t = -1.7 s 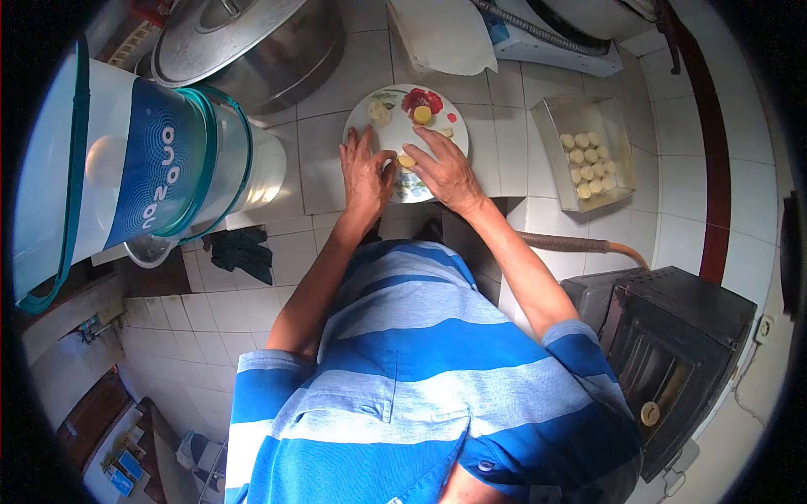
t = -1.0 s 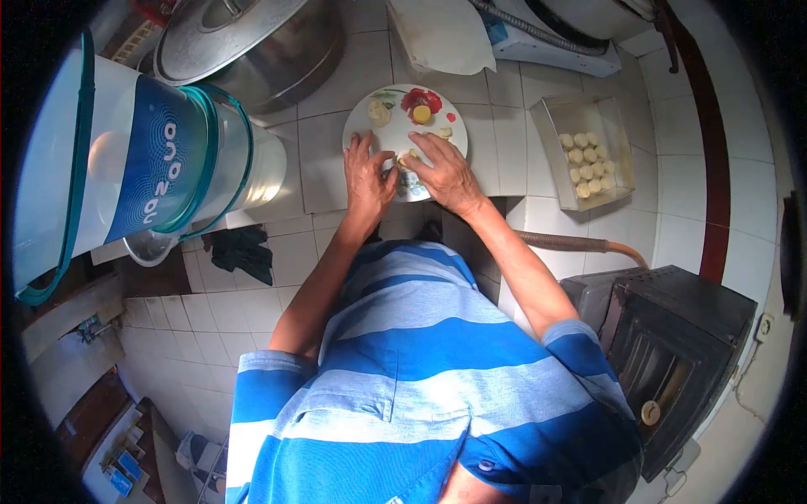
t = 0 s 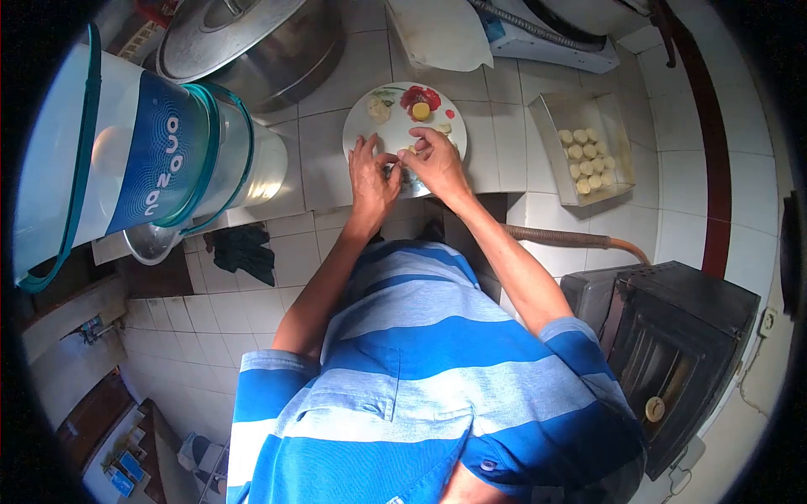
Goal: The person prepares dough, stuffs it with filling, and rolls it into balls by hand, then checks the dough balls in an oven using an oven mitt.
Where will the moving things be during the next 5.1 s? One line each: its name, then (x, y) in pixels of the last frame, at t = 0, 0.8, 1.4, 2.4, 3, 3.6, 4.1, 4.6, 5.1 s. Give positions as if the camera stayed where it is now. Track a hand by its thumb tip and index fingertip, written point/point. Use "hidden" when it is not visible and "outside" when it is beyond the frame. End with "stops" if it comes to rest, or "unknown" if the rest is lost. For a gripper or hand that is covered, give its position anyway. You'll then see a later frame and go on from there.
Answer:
dough ball with yellow filling: (407, 154) (408, 153) (407, 153) (409, 152) (416, 157) (413, 145) (405, 158) (400, 168) (405, 175)
left hand: (399, 167)/(395, 159) (402, 167)/(396, 163) (409, 164)/(394, 139) (410, 155)/(398, 143) (419, 158)/(410, 148) (407, 137)/(409, 133) (403, 145)/(412, 148) (404, 160)/(410, 159) (394, 162)/(412, 163)
right hand: (405, 153)/(413, 133) (407, 156)/(415, 133) (421, 148)/(414, 138) (440, 156)/(434, 137) (449, 156)/(443, 139) (452, 164)/(448, 142) (427, 181)/(416, 168) (419, 182)/(412, 173) (411, 179)/(404, 144)

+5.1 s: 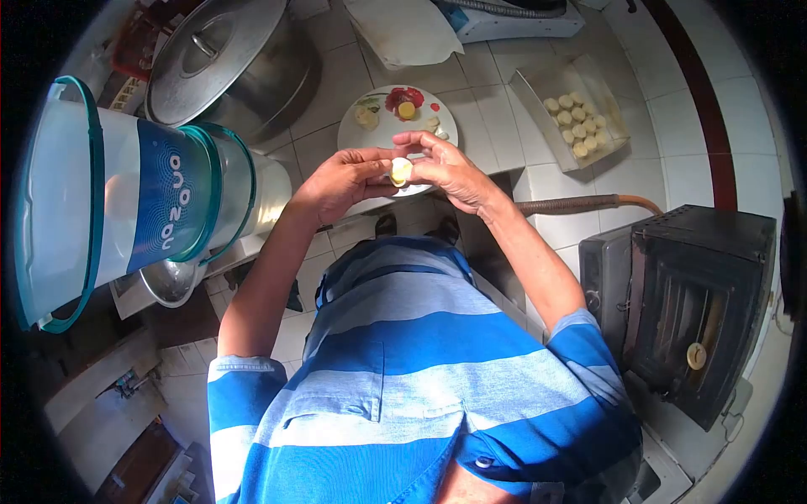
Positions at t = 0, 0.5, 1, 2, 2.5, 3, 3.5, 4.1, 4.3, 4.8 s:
left hand: (389, 160)/(406, 158) (371, 153)/(388, 149) (374, 157)/(388, 150) (384, 157)/(389, 148) (387, 155)/(400, 145) (387, 158)/(398, 148) (390, 158)/(398, 146) (381, 160)/(396, 148) (375, 158)/(391, 145) (385, 160)/(397, 146)
right hand: (407, 172)/(394, 142) (403, 180)/(399, 151) (400, 163)/(402, 154) (400, 160)/(407, 151) (407, 154)/(405, 144) (412, 169)/(416, 150) (410, 154)/(409, 144) (400, 175)/(401, 137) (402, 162)/(410, 122) (403, 159)/(407, 131)

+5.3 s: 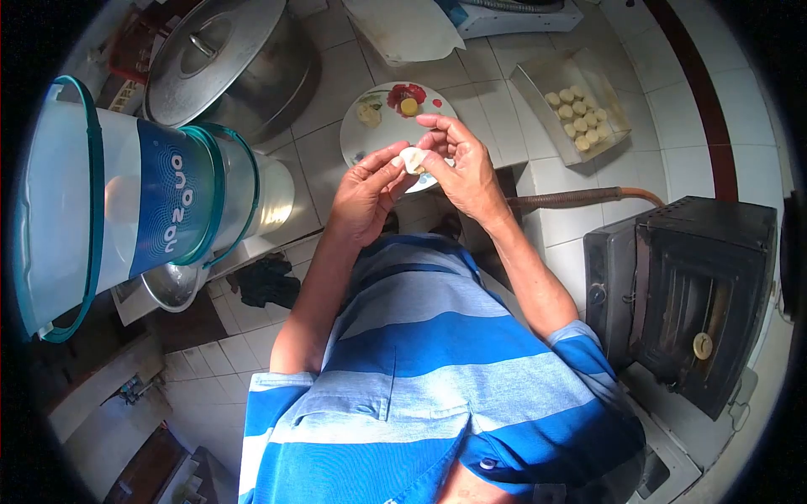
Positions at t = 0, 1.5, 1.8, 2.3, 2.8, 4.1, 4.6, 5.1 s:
dough ball with yellow filling: (414, 160) (410, 159) (411, 156) (415, 153) (416, 155) (409, 150) (396, 161) (389, 161)
left hand: (395, 158)/(405, 146) (392, 158)/(408, 146) (390, 156)/(402, 141) (399, 153)/(410, 140) (394, 155)/(406, 141) (395, 151)/(410, 144) (396, 172)/(394, 152) (369, 138)/(359, 124)
right hand: (413, 155)/(418, 124) (411, 174)/(415, 128) (411, 157)/(420, 118) (418, 152)/(423, 117) (423, 165)/(423, 145) (423, 149)/(420, 136) (382, 113)/(378, 105) (373, 111)/(375, 106)

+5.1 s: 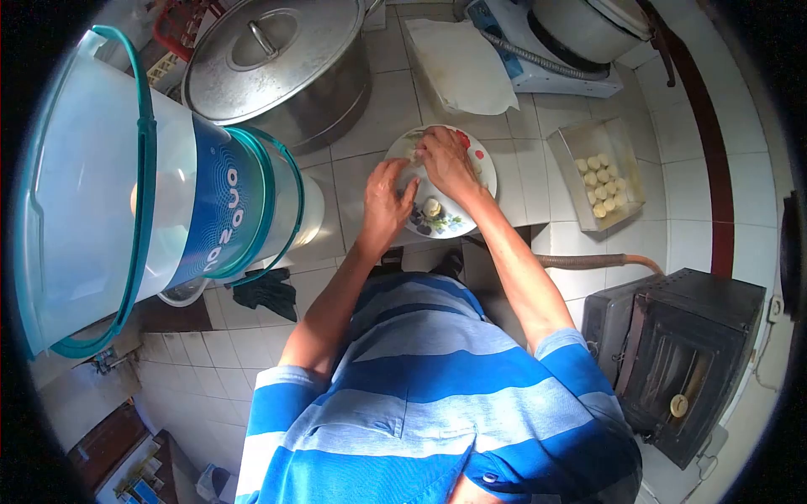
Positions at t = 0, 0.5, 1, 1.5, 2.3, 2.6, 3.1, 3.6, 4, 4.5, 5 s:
dough ball with yellow filling: (431, 208) (431, 208) (433, 209) (433, 199) (445, 200) (445, 196) (444, 199) (438, 199) (442, 200) (450, 208) (453, 203)
left hand: (416, 181)/(408, 165) (418, 166)/(416, 153) (400, 183)/(393, 164) (430, 208)/(426, 186) (426, 199)/(440, 189) (428, 196)/(437, 183) (432, 198)/(438, 186) (427, 197)/(434, 187) (440, 207)/(435, 184) (453, 220)/(446, 189) (431, 201)/(442, 189)
right hand: (421, 153)/(423, 148) (433, 158)/(431, 156) (431, 222)/(433, 192) (444, 209)/(455, 171) (452, 210)/(461, 177) (467, 214)/(462, 188) (474, 220)/(452, 195) (461, 227)/(446, 197) (467, 211)/(474, 173) (459, 205)/(460, 175) (468, 232)/(463, 210)

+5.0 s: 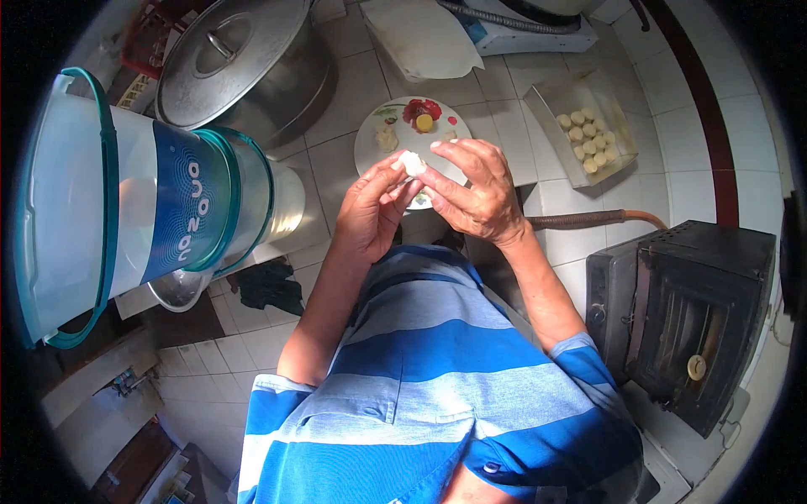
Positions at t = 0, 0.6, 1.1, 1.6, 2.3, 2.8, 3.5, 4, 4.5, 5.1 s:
dough ball with yellow filling: (412, 164) (414, 167) (417, 174) (422, 180) (426, 183) (419, 185) (426, 187) (420, 191) (427, 195) (431, 191)
left hand: (393, 166)/(405, 155) (395, 169)/(406, 154) (411, 178)/(418, 157) (408, 183)/(419, 162) (413, 184)/(418, 155) (404, 178)/(412, 161) (407, 186)/(423, 169) (401, 190)/(412, 170) (409, 190)/(421, 175) (411, 187)/(426, 176)
right hand: (434, 193)/(423, 170) (425, 181)/(427, 159) (427, 183)/(428, 166) (431, 185)/(439, 175) (425, 201)/(429, 155) (422, 203)/(418, 158) (419, 208)/(428, 165) (430, 204)/(435, 159) (429, 197)/(424, 163) (438, 196)/(430, 163)

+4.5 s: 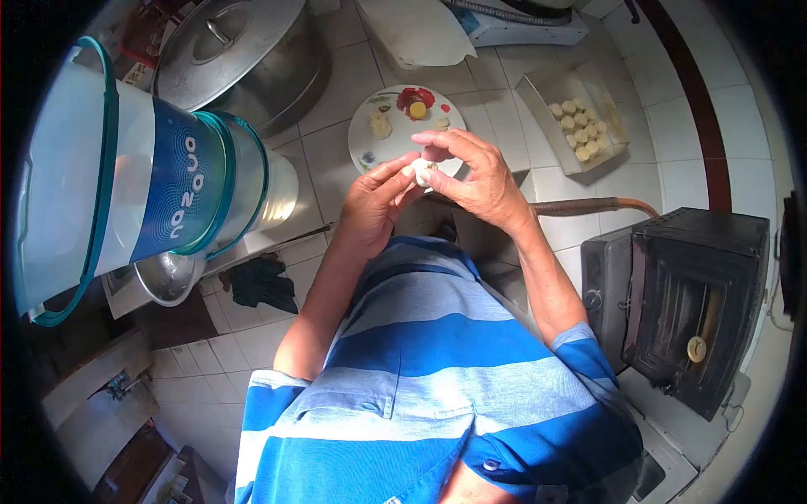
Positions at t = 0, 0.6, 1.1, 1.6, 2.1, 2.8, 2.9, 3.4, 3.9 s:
dough ball with yellow filling: (422, 173) (427, 169) (426, 164) (426, 165) (422, 160) (420, 172) (420, 171) (425, 165) (447, 170)
left hand: (404, 169)/(417, 155) (407, 166)/(421, 156) (402, 162)/(417, 151) (408, 167)/(416, 152) (398, 164)/(412, 148) (411, 173)/(407, 151) (411, 168)/(406, 148) (405, 167)/(415, 152) (425, 169)/(435, 158)
right hand: (425, 172)/(420, 139) (434, 172)/(426, 139) (439, 177)/(439, 155) (439, 164)/(442, 150) (435, 184)/(435, 160) (425, 190)/(425, 134) (425, 187)/(425, 134) (438, 193)/(438, 162) (452, 189)/(451, 163)

